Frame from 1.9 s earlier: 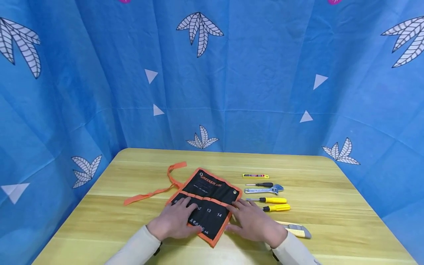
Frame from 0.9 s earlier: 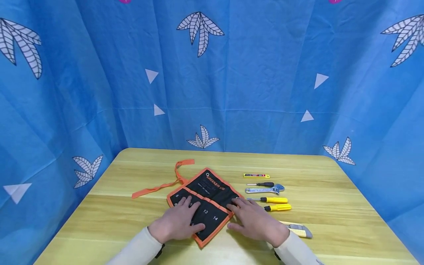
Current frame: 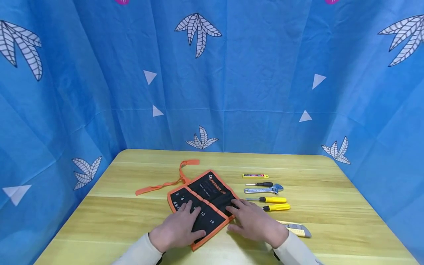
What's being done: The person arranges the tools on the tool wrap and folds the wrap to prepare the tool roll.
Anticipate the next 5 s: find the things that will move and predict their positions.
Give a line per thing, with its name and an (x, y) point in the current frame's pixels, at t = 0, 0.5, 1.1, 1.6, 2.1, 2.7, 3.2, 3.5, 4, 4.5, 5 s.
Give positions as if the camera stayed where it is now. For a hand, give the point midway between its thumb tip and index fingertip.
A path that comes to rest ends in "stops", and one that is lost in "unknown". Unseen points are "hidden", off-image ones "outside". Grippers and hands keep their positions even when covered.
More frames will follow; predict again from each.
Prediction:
right hand: (227, 217) (228, 220) (227, 219) (229, 222) (230, 213) (230, 219) (229, 219) (231, 220) (232, 216) (236, 213) (257, 216)

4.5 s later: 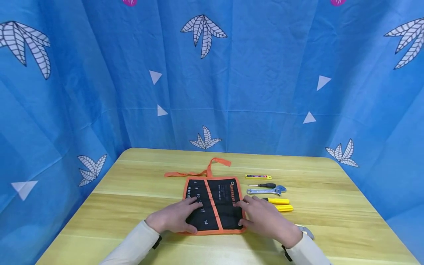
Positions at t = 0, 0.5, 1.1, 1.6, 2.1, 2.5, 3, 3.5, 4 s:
pale yellow utility knife: (301, 230) (301, 230) (281, 227) (282, 225) (281, 223) (281, 225) (279, 224) (273, 222) (265, 219)
right hand: (239, 213) (259, 217) (275, 224) (280, 228) (283, 230) (286, 231) (284, 230) (278, 226) (271, 222)

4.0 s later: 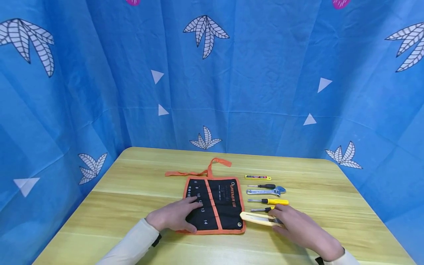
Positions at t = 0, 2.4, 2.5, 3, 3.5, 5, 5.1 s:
pale yellow utility knife: (267, 221) (241, 223) (241, 223) (240, 223) (240, 223) (234, 222) (234, 222)
right hand: (271, 222) (247, 223) (247, 223) (258, 222) (264, 223) (256, 225) (255, 225)

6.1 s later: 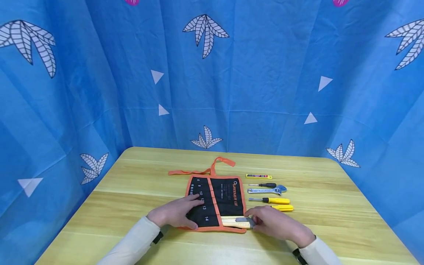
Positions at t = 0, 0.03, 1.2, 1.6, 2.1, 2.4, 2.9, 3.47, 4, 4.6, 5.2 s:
right hand: (249, 222) (249, 222) (245, 223) (243, 223) (241, 223) (240, 222) (239, 222) (238, 223) (235, 223) (234, 223) (232, 223)

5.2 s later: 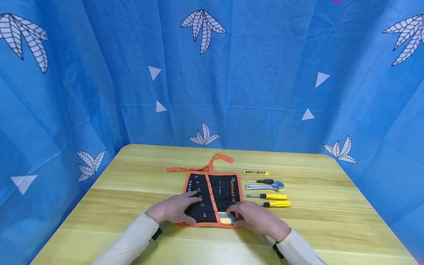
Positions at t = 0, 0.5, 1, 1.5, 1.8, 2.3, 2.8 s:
right hand: (230, 219) (228, 219) (230, 218) (232, 217) (231, 217) (239, 208) (258, 195)

